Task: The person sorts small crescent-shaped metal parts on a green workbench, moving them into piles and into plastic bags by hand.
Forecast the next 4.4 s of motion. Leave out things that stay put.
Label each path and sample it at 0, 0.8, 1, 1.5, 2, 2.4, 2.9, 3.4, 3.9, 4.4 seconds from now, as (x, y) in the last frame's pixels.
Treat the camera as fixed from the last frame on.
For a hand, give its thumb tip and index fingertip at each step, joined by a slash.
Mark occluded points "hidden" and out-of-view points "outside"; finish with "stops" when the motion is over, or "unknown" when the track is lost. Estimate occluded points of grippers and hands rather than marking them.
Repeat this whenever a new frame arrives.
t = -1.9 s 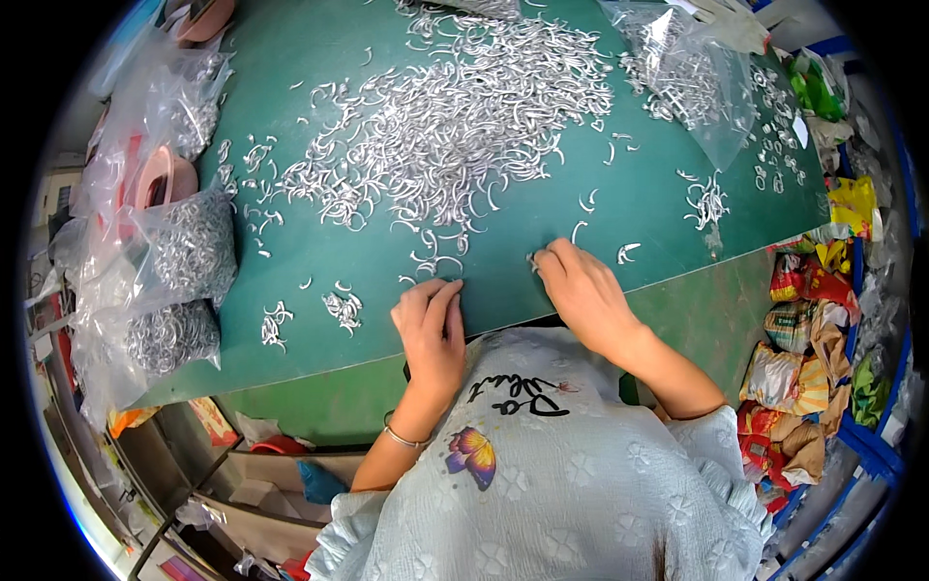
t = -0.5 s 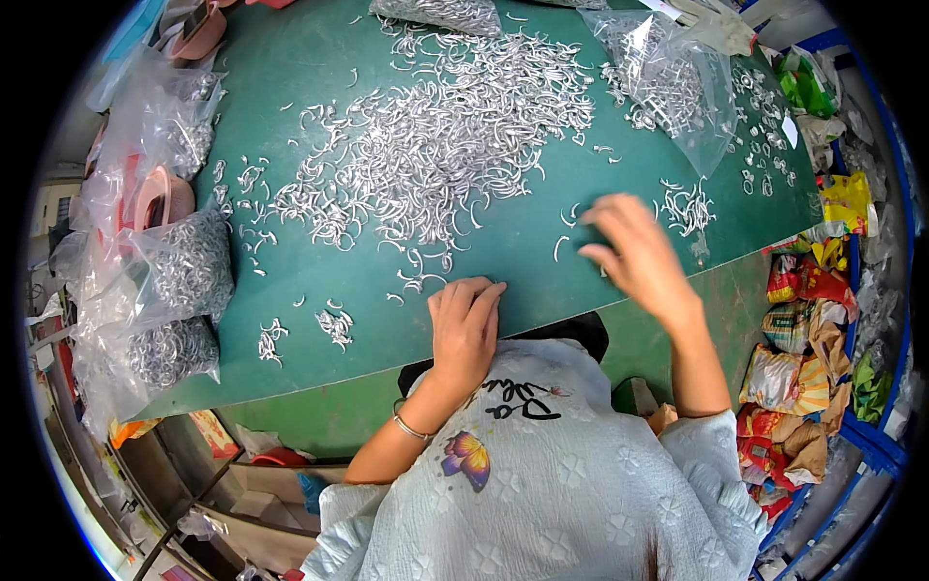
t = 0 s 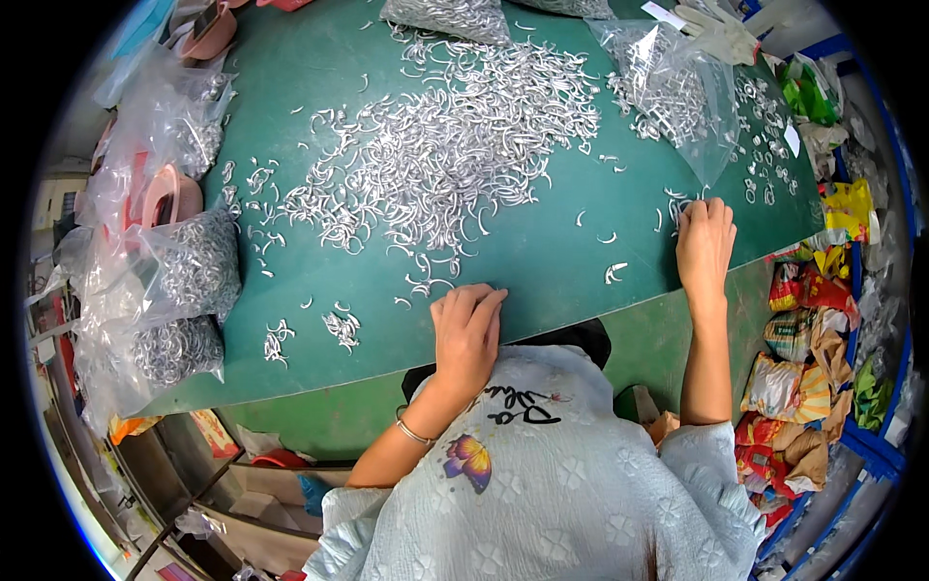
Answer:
left hand: (494, 310)/(502, 289) (485, 306)/(492, 284) (490, 311)/(499, 291) (488, 315)/(496, 300) (479, 318)/(486, 303) (472, 331)/(478, 313) (433, 356)/(429, 340) (435, 360)/(430, 344) (427, 357)/(423, 346) (414, 367)/(410, 356)
right hand: (684, 214)/(688, 207) (569, 223)/(556, 211) (542, 228)/(538, 189) (577, 140)/(578, 127) (502, 234)/(508, 222) (510, 296)/(510, 288) (461, 286)/(462, 277) (465, 329)/(452, 306) (456, 311)/(440, 283) (418, 321)/(406, 310)

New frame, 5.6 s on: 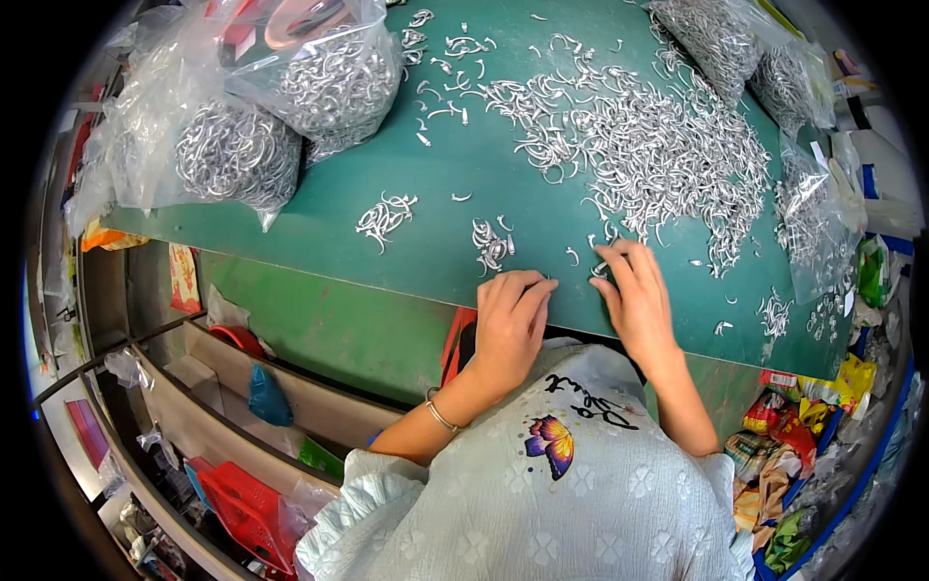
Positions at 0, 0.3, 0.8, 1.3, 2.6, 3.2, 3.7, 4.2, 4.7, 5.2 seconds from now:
silver crescent metal part: hidden hidden hidden hidden (609, 285) (616, 296) (654, 290) (765, 315) hidden hidden
left hand: (543, 298)/(551, 282) (524, 303)/(529, 286) (538, 325)/(548, 310) (540, 323)/(548, 310) (589, 303)/(602, 278) (572, 301)/(581, 271) (557, 286)/(565, 273) (509, 256)/(514, 235) (520, 262)/(513, 241) (533, 238)/(530, 226)
right hand: (597, 282)/(601, 252) (584, 275)/(593, 244) (557, 263)/(556, 244) (535, 228)/(541, 222) (619, 300)/(621, 276) (619, 305)/(623, 288) (658, 298)/(660, 291) (765, 320)/(767, 316) stops

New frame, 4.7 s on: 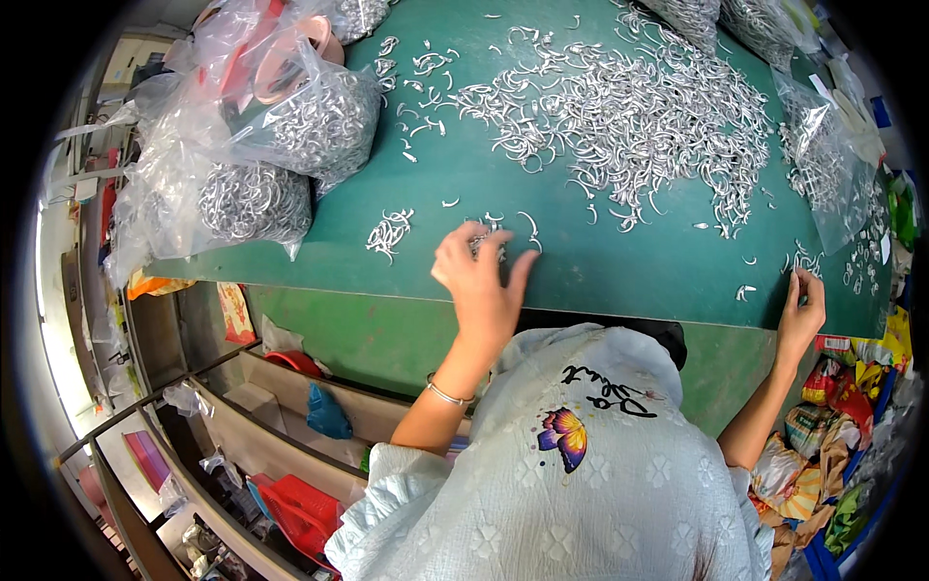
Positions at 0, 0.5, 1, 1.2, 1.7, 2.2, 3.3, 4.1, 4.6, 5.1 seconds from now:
small bunch of silver crescent metal parts: hidden hidden hidden hidden hidden hidden (627, 268) (618, 270) (608, 262) (610, 259)
left hand: (522, 254)/(508, 235) (531, 229)/(523, 218) (449, 221)/(438, 202) (435, 217)/(431, 213) (502, 246)/(504, 229) (578, 210)/(584, 186) (623, 288)/(630, 262) (570, 222)/(569, 200) (617, 284)/(625, 265) (607, 284)/(616, 270)
right hand: (797, 274)/(798, 272) (801, 277)/(803, 274) (810, 286)/(814, 284) (812, 285)/(817, 283) (621, 214)/(627, 174) (713, 220)/(719, 206) (639, 260)/(642, 247) (652, 236)/(656, 233) (626, 198)/(628, 183) (623, 202)/(628, 191)

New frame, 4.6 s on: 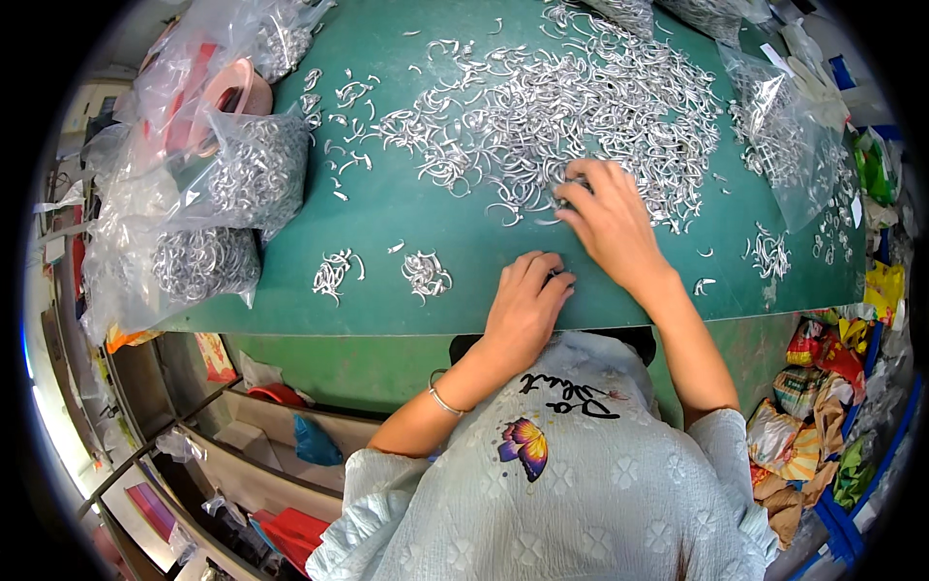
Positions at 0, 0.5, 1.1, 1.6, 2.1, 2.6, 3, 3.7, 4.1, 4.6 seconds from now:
large heap of silver crescent metal parts: (570, 122) (570, 122) (570, 122) (570, 122) (570, 122) (563, 111) (562, 104) (577, 97) stops
left hand: (566, 295)/(571, 276) (556, 296)/(562, 282) (557, 296)/(558, 269) (562, 298)/(568, 273) (567, 297)/(574, 272) (564, 300)/(571, 274) (556, 294)/(563, 276) (552, 227)/(568, 191) (547, 181)/(559, 162) (625, 270)/(640, 240)
right hand: (565, 206)/(566, 191) (563, 211)/(566, 199) (576, 258)/(586, 253) (568, 227)/(579, 221) (570, 204)/(576, 191) (587, 219)/(592, 165) (590, 152)/(603, 114) (657, 153)/(658, 136) (706, 214)/(710, 205) (688, 213)/(695, 201)

